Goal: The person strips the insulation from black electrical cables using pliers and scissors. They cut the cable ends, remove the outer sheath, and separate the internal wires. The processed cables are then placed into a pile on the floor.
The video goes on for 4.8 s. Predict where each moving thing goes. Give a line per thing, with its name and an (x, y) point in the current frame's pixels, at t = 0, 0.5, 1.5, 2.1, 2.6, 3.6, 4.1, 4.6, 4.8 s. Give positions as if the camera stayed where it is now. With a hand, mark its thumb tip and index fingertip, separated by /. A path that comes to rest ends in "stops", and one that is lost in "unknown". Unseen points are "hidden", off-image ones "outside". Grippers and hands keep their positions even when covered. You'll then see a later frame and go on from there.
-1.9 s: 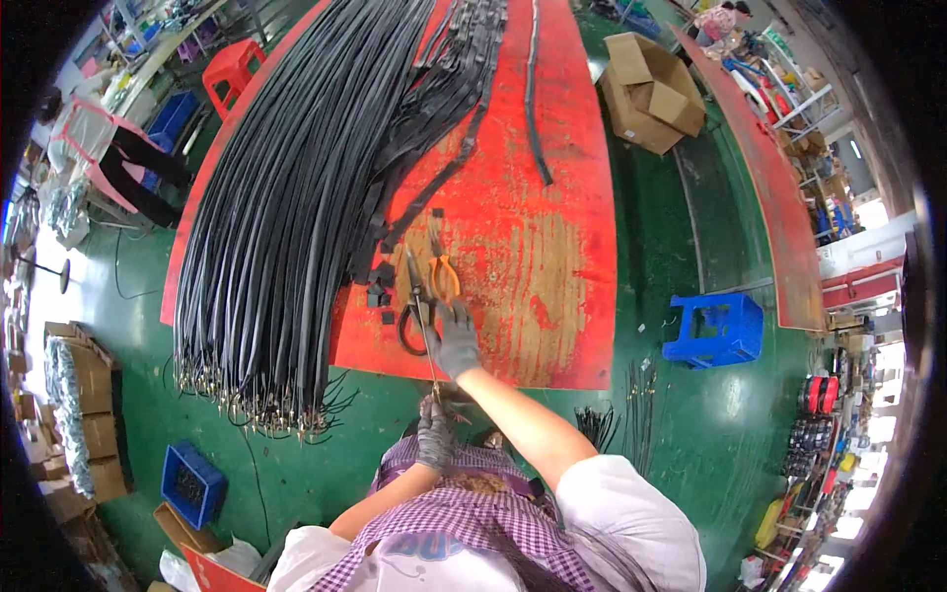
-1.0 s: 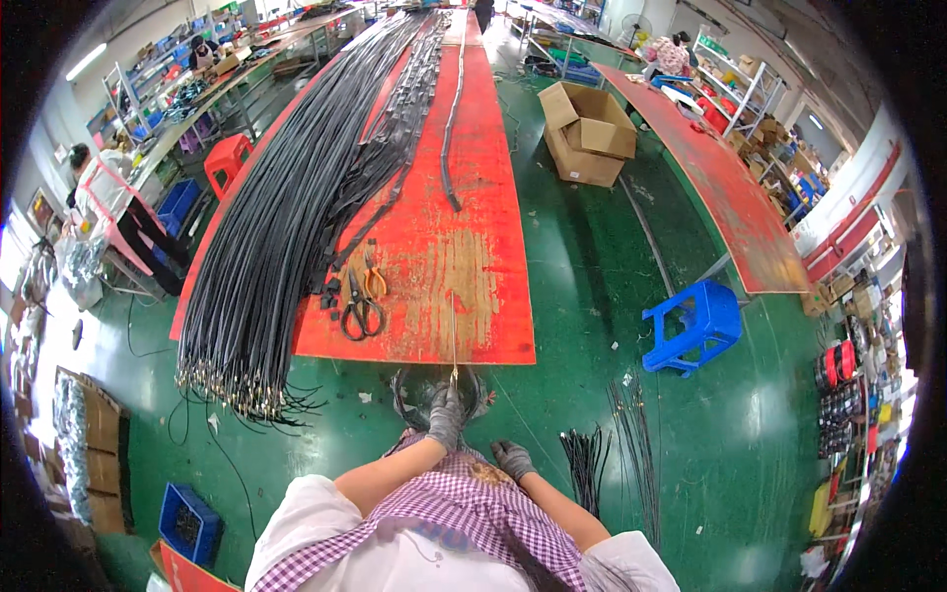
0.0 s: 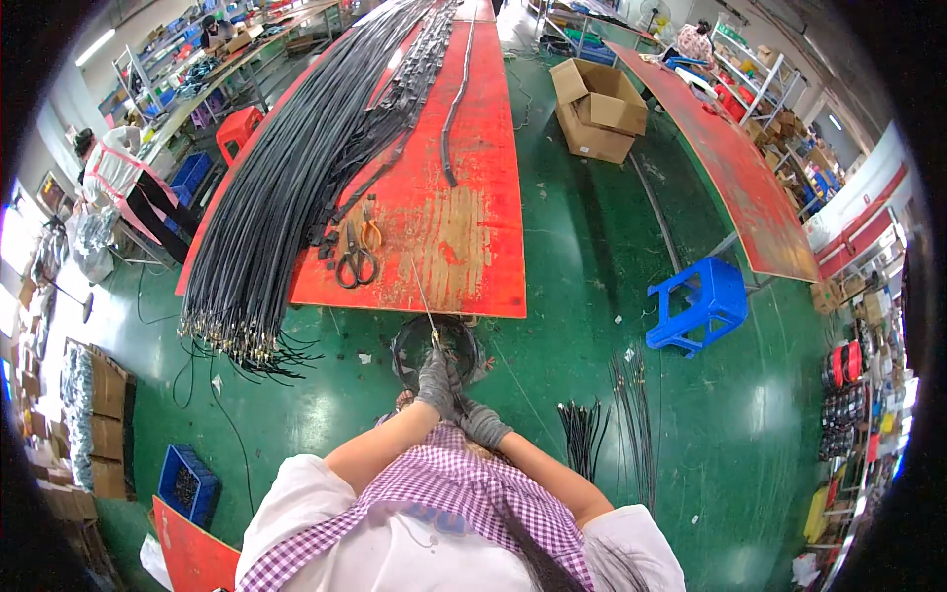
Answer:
black cable bundle with metal lug: (435, 339) (430, 338) (408, 314) (385, 285) (371, 285) (454, 291) (446, 265) (426, 256) (393, 297)
pull wire with green loop: hidden hidden (419, 230) (419, 230) (419, 230) (455, 288) (431, 255) (407, 240) (409, 246)
left hand: (438, 347)/(445, 359) (434, 346)/(444, 347) (408, 317)/(413, 328) (383, 293)/(386, 301) (370, 294)/(374, 299) (445, 300)/(450, 308) (444, 289)/(447, 284) (423, 274)/(434, 272) (386, 301)/(393, 308)
right hand: (449, 414)/(449, 397) (445, 410)/(446, 393) (424, 388)/(427, 370) (446, 255)/(458, 259) (435, 246)/(437, 247) (462, 307)/(463, 299) (435, 278)/(436, 274) (427, 257)/(419, 257) (422, 266)/(421, 263)

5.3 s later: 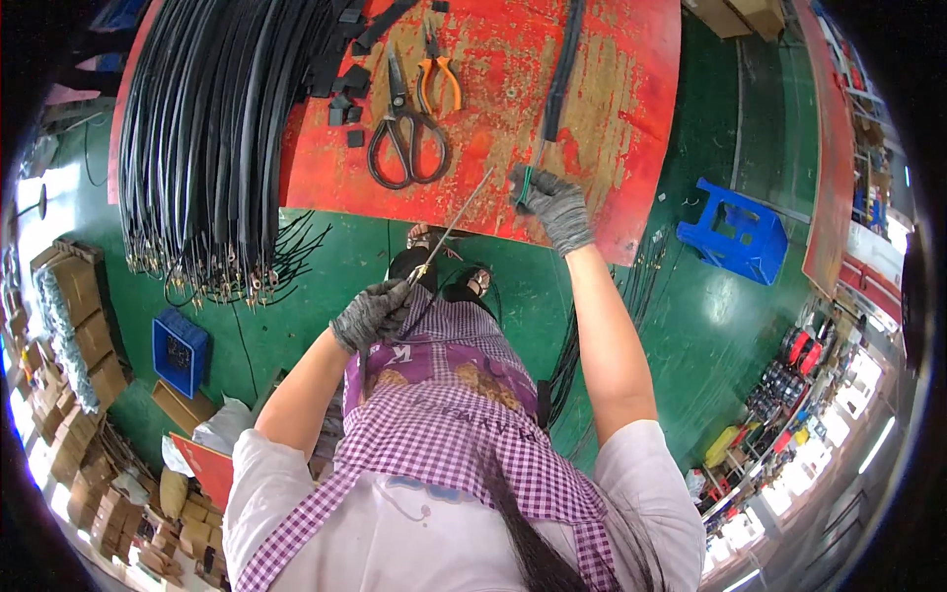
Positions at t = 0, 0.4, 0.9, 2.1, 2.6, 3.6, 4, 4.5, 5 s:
black cable bundle with metal lug: (420, 271) (459, 256) (547, 255) (596, 376) (561, 376) (550, 232) (549, 222) (543, 217) (543, 208)
pull wire with green loop: (525, 185) (494, 206) (524, 242) (612, 357) (576, 303) (533, 236) (535, 240) (522, 235) (516, 230)
left hand: (405, 284)/(407, 299) (445, 268)/(446, 283) (521, 266)/(530, 261) (557, 388)/(573, 367) (607, 93)/(619, 116) (589, 87)/(576, 107) (592, 90)/(576, 108) (587, 88)/(572, 108) (582, 86)/(571, 106)
right hand: (515, 191)/(514, 171) (484, 228)/(477, 205) (546, 272)/(545, 254) (577, 398)/(576, 372) (555, 387)/(540, 388) (543, 244)/(532, 256) (554, 229)/(539, 237) (534, 235)/(524, 242) (530, 248)/(534, 224)

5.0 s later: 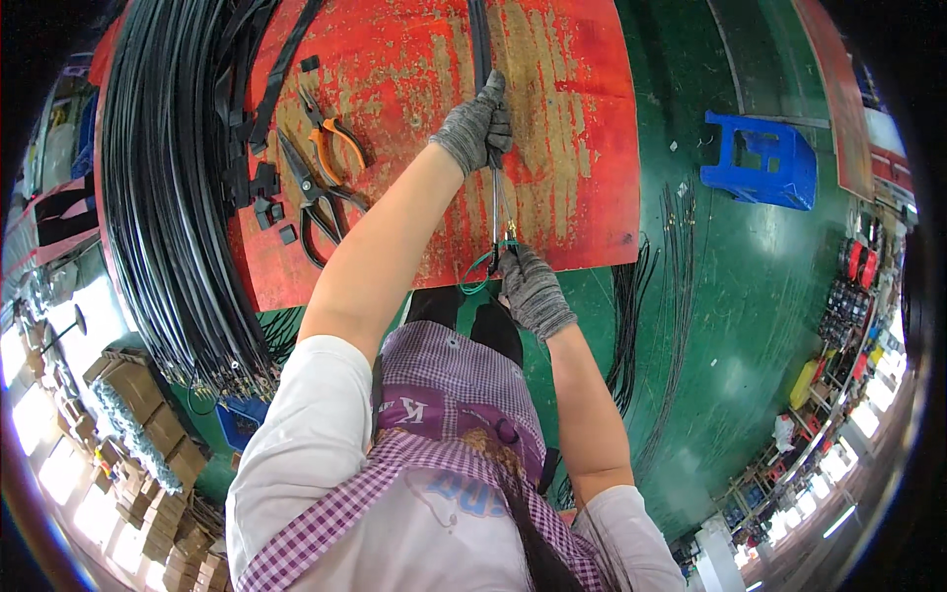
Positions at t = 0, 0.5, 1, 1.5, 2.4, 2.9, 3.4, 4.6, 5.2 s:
long black sleeve: (482, 59) (475, 51) (463, 58) (469, 39) (475, 16) (469, 22) (459, 14) (472, 16) (482, 5)
black cable bundle with metal lug: (511, 231) (500, 204) (484, 188) (487, 165) (496, 175) (503, 147) (500, 161) (506, 153) (511, 129)
pull wire with green loop: (475, 274) (468, 211) (461, 205) (465, 180) (487, 164) (502, 162) (495, 163) (502, 164) (513, 145)
left hand: (497, 76)/(495, 104) (490, 63)/(486, 94) (483, 88)/(480, 123) (488, 70)/(495, 97) (477, 22)/(488, 32) (496, 47)/(496, 82) (465, 29)/(478, 44) (467, 17)/(490, 43) (467, 8)/(489, 37)
right hand: (508, 281)/(506, 252) (495, 254)/(495, 233) (485, 237)/(488, 219) (482, 210)/(489, 192) (484, 226)/(486, 213) (501, 189)/(507, 183) (500, 204)/(510, 199) (505, 199)/(512, 189) (516, 178)/(527, 166)

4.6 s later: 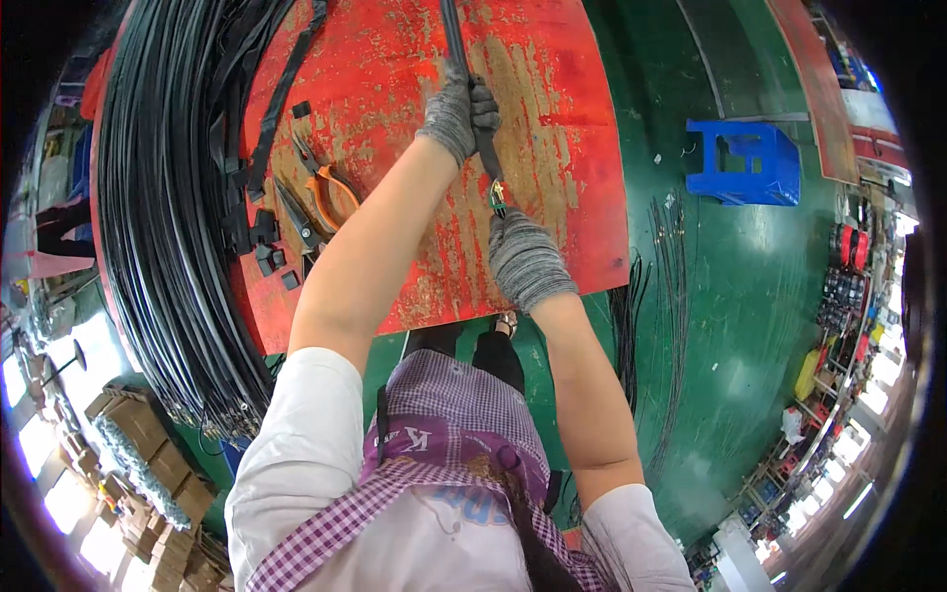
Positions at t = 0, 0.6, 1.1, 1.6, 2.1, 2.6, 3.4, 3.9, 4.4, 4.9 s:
orange-handled pliers: (320, 176) (320, 176) (320, 176) (320, 176) (320, 176) (320, 176) (320, 176) (320, 176) (329, 170) (519, 237)
long black sleeve: (459, 62) (465, 52) (449, 54) (455, 65) (461, 74) (454, 83) (470, 71) (486, 42) (468, 28) (445, 21)
black cable bundle with metal lug: (497, 192) (501, 169) (480, 182) (487, 198) (501, 286) (495, 226) (510, 296) (517, 271) (515, 188) (487, 205)
pull wire with green loop: (494, 203) (504, 184) hidden hidden hidden hidden hidden hidden hidden hidden
left hand: (452, 57)/(475, 82) (452, 48)/(475, 77) (445, 58)/(464, 85) (468, 80)/(472, 103) (480, 107)/(485, 138) (476, 122)/(487, 153) (524, 129)/(518, 137) (518, 93)/(528, 115) (519, 166)/(523, 163) (483, 122)/(490, 111)
right hand: (499, 237)/(505, 227) (509, 217)/(518, 203) (493, 231)/(504, 217) (485, 211)/(481, 226) (466, 208)/(467, 217) (483, 237)/(485, 237) (498, 202)/(506, 190) (513, 179)/(521, 177) (360, 185)/(377, 177) (569, 305)/(555, 203)

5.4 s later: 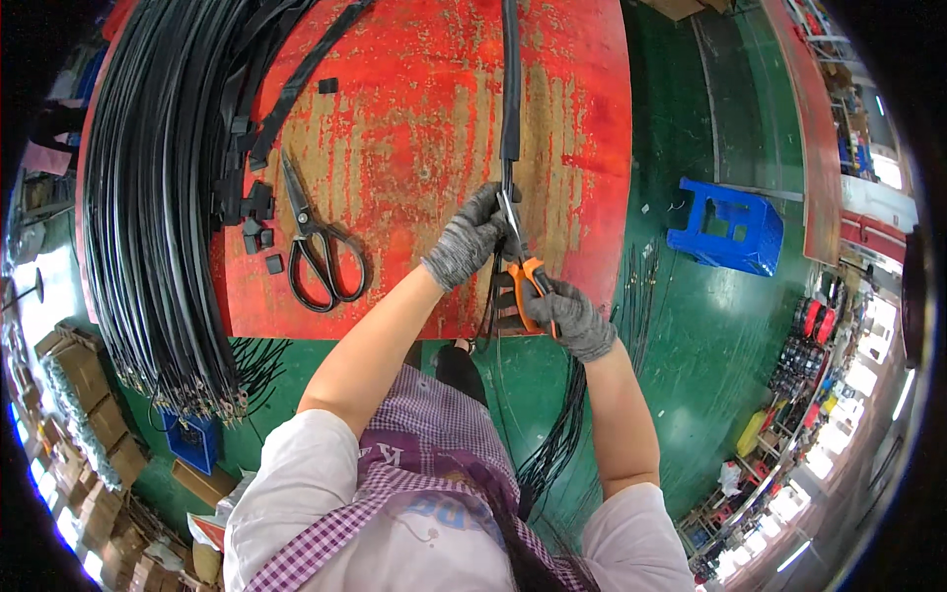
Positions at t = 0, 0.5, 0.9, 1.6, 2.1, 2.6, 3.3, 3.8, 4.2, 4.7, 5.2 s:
orange-handled pliers: (524, 269) (522, 240) (520, 211) (510, 338) (509, 347) (510, 335) (509, 329) (510, 334) stops
long black sleeve: (512, 81) (505, 77) (509, 88) (520, 188) (527, 196) (522, 212) (522, 236) (521, 238) (517, 239) (516, 247) (514, 253)
black cable bundle with metal lug: (499, 259) (497, 253) (492, 275) (484, 348) (489, 352) (476, 358) (483, 333) (490, 337) (489, 359) (488, 365) (491, 368)
left hand: (511, 216)/(519, 198) (512, 217)/(507, 190) (507, 217)/(502, 191) (471, 380)/(471, 368) (475, 373)/(476, 353) (464, 379)/(436, 353) (480, 359)/(462, 344) (497, 370)/(484, 361) (503, 401)/(493, 406) (498, 418)/(494, 421) (501, 417)/(496, 420)
right hand: (532, 301)/(517, 292) (530, 263)/(508, 255) (527, 230)/(512, 230) (499, 348)/(501, 343) (500, 363)/(505, 350) (498, 341)/(499, 336) (498, 330)/(498, 321) (501, 332)/(500, 326) (499, 332)/(500, 325) (499, 332)/(503, 321) (498, 337)/(500, 331)

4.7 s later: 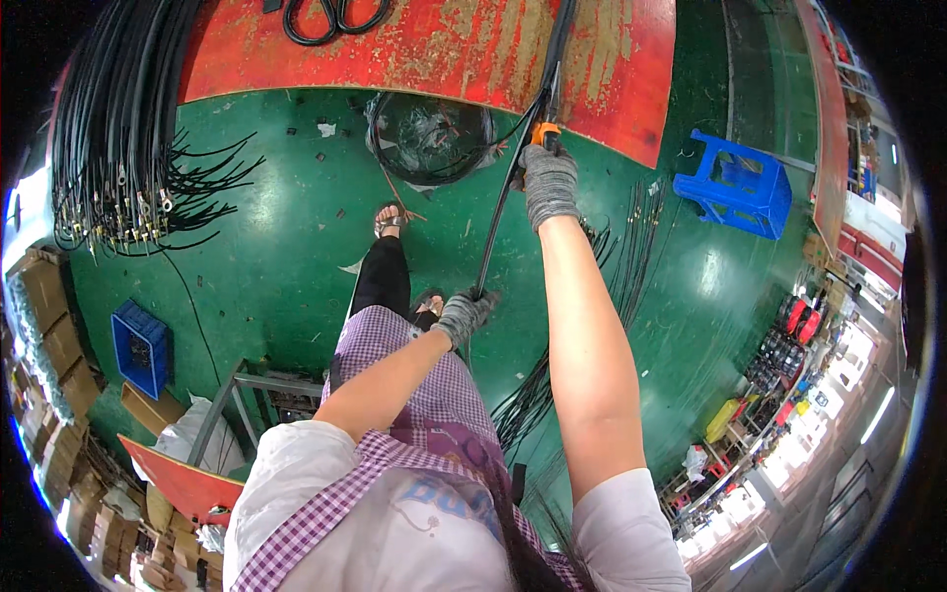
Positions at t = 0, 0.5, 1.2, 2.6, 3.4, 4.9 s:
long black sleeve: (559, 44) (561, 41) (563, 34) (564, 42) (572, 39) (567, 23)
black cable bundle with metal lug: (494, 225) (500, 224) (497, 216) (504, 218) (506, 201) (515, 210)
left hand: (501, 297)/(495, 304) (507, 291)/(499, 298) (496, 273)/(490, 278) (514, 278)/(502, 284) (498, 253)/(489, 258) (490, 277)/(484, 264)

